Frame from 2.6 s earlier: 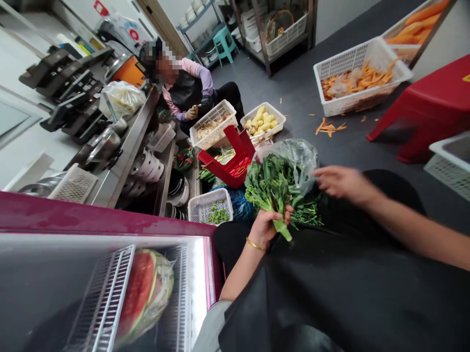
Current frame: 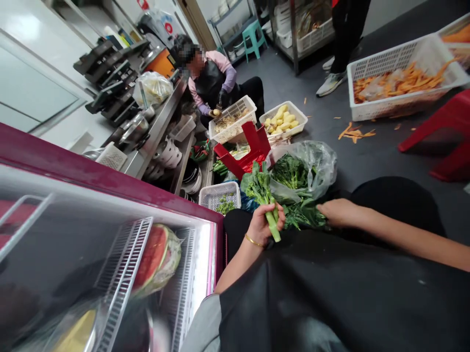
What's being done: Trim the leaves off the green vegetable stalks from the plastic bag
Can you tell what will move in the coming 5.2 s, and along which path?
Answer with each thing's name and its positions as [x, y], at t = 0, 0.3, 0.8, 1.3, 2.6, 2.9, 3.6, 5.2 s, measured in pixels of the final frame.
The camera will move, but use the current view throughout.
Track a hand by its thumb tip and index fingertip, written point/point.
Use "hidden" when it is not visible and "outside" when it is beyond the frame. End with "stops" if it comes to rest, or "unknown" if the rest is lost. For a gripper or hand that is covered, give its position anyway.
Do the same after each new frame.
bunch of leafy green stalks: [263, 196] [272, 187] [272, 187] [283, 182] [260, 183] [247, 189] [272, 192] [287, 183]
left hand: [275, 204]/[280, 209] [290, 202]/[291, 203] [290, 197]/[287, 199] [302, 204]/[297, 196] [280, 200]/[273, 197] [266, 197]/[261, 195] [276, 205]/[267, 201] [289, 191]/[294, 202]

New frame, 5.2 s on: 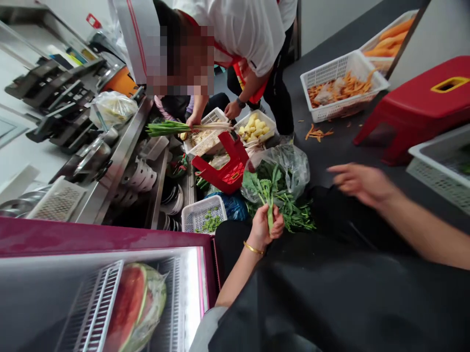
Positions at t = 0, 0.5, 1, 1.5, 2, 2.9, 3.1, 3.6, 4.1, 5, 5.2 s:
clear plastic bag of greens: [283, 173] [283, 173] [283, 173] [283, 173] [283, 173] [283, 173] [283, 173] [283, 173] [276, 168] [261, 168] [259, 167]
bunch of leafy green stalks: [266, 196] [250, 198] [269, 227] [261, 219] [262, 202] [247, 202] [254, 203] [277, 206] hidden hidden hidden
left hand: [269, 204]/[276, 215] [258, 211]/[259, 214] [259, 216]/[256, 216] [260, 215]/[258, 216] [259, 210]/[255, 211] [254, 210]/[248, 210] [261, 213]/[252, 212] [271, 208]/[277, 207] [260, 196]/[257, 186] [249, 193]/[251, 194] [247, 189]/[249, 191]
right hand: [297, 187]/[293, 193] [260, 216]/[269, 220] [273, 237]/[262, 231] [267, 223]/[273, 226] [259, 216]/[266, 219] [259, 227]/[269, 228] [253, 202]/[264, 208] [279, 194]/[281, 198] unknown

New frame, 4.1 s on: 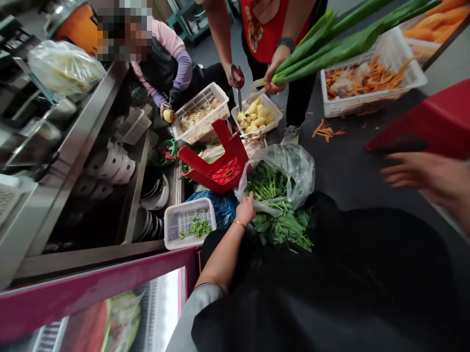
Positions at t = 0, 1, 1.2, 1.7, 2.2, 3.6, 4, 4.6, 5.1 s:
clear plastic bag of greens: [279, 179] [258, 172] [255, 171] [254, 176] [263, 193] [284, 185] stops
bunch of leafy green stalks: hidden hidden hidden [260, 185] [262, 166] [232, 195] [250, 238] [234, 250] [235, 238]
left hand: [256, 209]/[254, 196] [244, 204]/[246, 206] [242, 201]/[245, 204] [232, 195]/[237, 197] [233, 199]/[233, 193] [240, 199]/[247, 193] [260, 263]/[260, 252] [243, 252]/[243, 243] [251, 257]/[251, 246]

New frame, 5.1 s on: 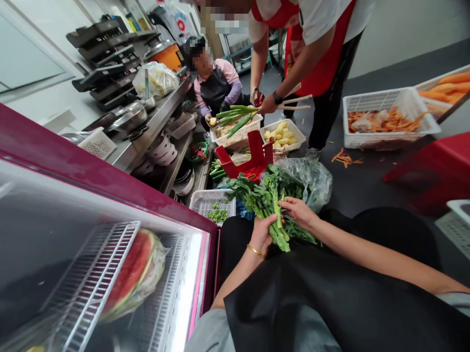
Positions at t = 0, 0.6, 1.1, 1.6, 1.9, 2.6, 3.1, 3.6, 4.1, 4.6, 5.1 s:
bunch of leafy green stalks: [266, 202] [261, 200] [267, 200] [265, 197] [258, 198] [261, 199] [259, 199] [254, 199] [258, 194] [258, 195] [261, 199]
left hand: [279, 215]/[277, 212] [274, 212]/[277, 211] [286, 219]/[282, 211] [281, 218]/[279, 213] [272, 212]/[273, 211] [279, 217]/[272, 209] [275, 216]/[273, 210] [276, 208]/[269, 203] [273, 202]/[266, 198] [272, 212]/[269, 206] [274, 215]/[274, 212]
right hand: [277, 203]/[284, 209] [288, 217]/[291, 222] [276, 203]/[284, 206] [278, 190]/[289, 204] [287, 217]/[290, 226] [275, 191]/[284, 195] [275, 190]/[277, 191] [278, 181]/[275, 187] [266, 190]/[270, 195] [276, 199]/[278, 203] [285, 238]/[286, 236]

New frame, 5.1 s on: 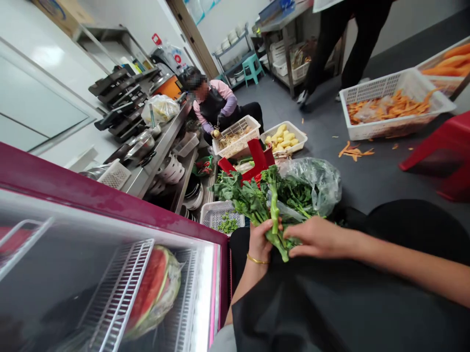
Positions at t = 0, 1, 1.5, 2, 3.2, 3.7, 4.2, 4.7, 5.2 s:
bunch of leafy green stalks: [260, 206] [259, 212] [265, 213] [259, 207] [259, 214] [257, 210] [282, 202] [260, 215] [257, 221]
left hand: [274, 221]/[274, 217] [272, 225]/[271, 220] [279, 224]/[274, 217] [282, 226]/[275, 222] [272, 226]/[270, 222] [275, 223]/[272, 216] [293, 217]/[297, 212] [282, 234]/[278, 228] [274, 224]/[271, 222]
right hand: [286, 243]/[289, 241] [278, 224]/[285, 226] [279, 210]/[289, 218] [283, 192]/[291, 201] [285, 177]/[282, 178] [271, 211]/[284, 216] unknown

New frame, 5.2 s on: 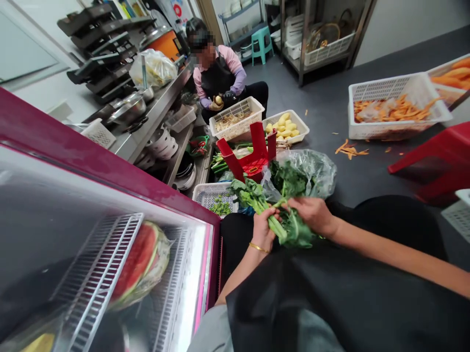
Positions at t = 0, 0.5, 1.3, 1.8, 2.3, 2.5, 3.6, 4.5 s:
bunch of leafy green stalks: [258, 202] [267, 188] [280, 197] [279, 198] [266, 197] [257, 187] [279, 200] [289, 198]
left hand: [276, 207]/[272, 205] [290, 208]/[286, 206] [296, 210]/[296, 208] [292, 208]/[293, 211] [284, 205]/[285, 210] [287, 207]/[282, 208] [290, 211]/[292, 214] [294, 216]/[297, 218]
right hand: [286, 201]/[290, 206] [282, 201]/[288, 207] [290, 192]/[299, 199] [303, 187]/[300, 193] unknown

